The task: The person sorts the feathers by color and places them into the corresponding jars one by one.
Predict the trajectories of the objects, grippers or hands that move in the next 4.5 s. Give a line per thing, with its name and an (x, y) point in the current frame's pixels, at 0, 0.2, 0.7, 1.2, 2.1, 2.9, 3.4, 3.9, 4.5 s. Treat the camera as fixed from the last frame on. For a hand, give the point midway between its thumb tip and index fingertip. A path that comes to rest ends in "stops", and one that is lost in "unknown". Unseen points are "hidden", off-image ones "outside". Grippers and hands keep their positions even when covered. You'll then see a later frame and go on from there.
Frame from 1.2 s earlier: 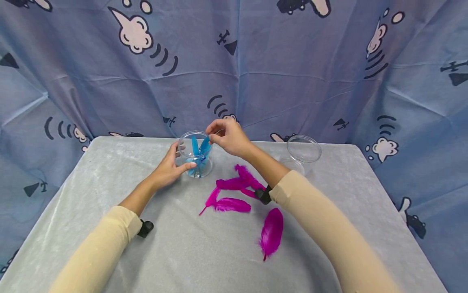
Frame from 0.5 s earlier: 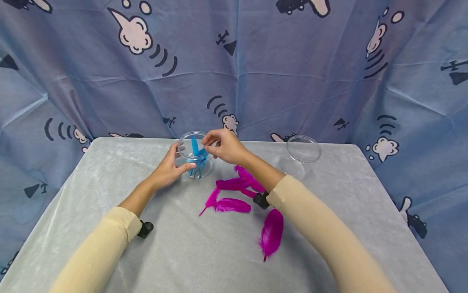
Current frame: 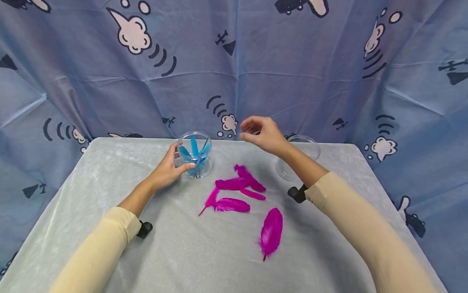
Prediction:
right hand: (248, 133) (272, 128) (308, 134) (312, 143) (307, 148) stops

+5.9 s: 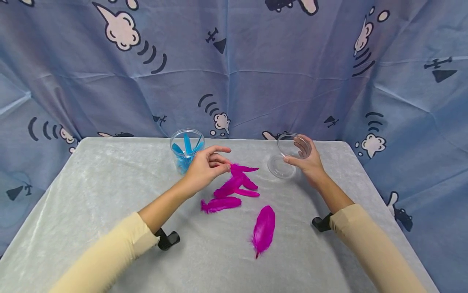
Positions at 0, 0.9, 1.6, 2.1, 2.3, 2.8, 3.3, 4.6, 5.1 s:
small narrow magenta feather: (244, 168) (283, 144) (289, 147) (285, 150) (282, 162) stops
left hand: (239, 159) (278, 137) (286, 139) (289, 140) (290, 141) (285, 151) (256, 172) (219, 208) (218, 205)

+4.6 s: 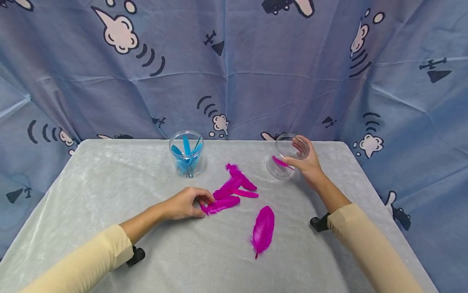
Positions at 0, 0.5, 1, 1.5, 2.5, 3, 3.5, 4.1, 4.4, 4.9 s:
fluffy magenta feather: (222, 204) (220, 203) (220, 200) (248, 177) (277, 143) (286, 145) (288, 149) (280, 164) stops
left hand: (218, 209) (217, 206) (221, 203) (241, 180) (275, 142) (286, 141) (291, 144) (291, 144) (286, 149) (254, 173)

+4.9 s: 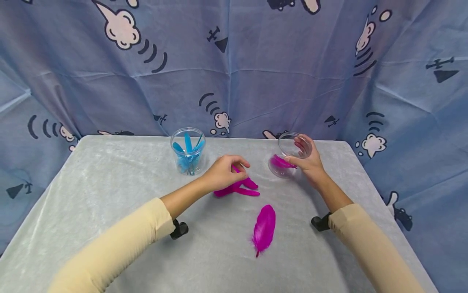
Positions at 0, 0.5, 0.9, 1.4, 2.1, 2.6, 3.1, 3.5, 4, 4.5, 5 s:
slim magenta feather: (247, 192) (247, 192) (247, 192) (247, 193) (251, 185) (258, 173) (273, 153) (281, 143) (288, 142) (288, 144) (283, 162)
left hand: (256, 172) (240, 185) (238, 187) (238, 187) (243, 180) (250, 169) (263, 154) (273, 146) (285, 144) (290, 144) (291, 145)

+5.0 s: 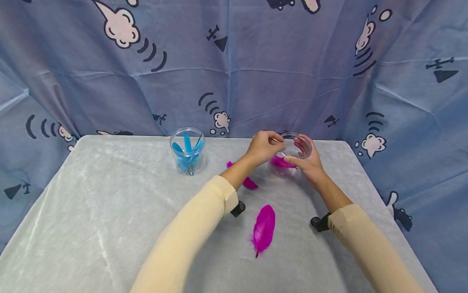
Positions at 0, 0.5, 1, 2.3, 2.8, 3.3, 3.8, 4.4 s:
broad magenta feather: (230, 186) (230, 186) (230, 186) (232, 185) (232, 183) (245, 172) (257, 154) (275, 137)
left hand: (291, 144) (267, 154) (250, 165) (250, 174) (252, 167) (256, 156) (263, 139) (276, 123)

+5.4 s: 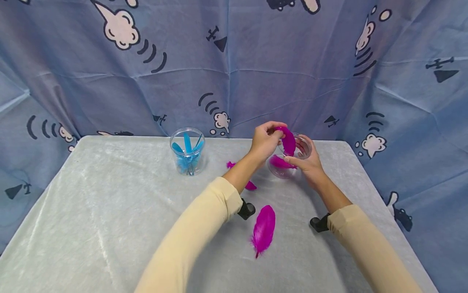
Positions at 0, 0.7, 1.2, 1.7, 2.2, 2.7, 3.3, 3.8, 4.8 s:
broad magenta feather: (288, 141) (287, 151) (281, 162) stops
long tufted magenta feather: (249, 185) (249, 185) (249, 185) (249, 185) (249, 185) (249, 185) (240, 177) (241, 177) (265, 147)
left hand: (292, 129) (295, 141) (291, 141) (257, 142) (242, 149) (239, 158) (242, 162) (242, 161) (259, 126)

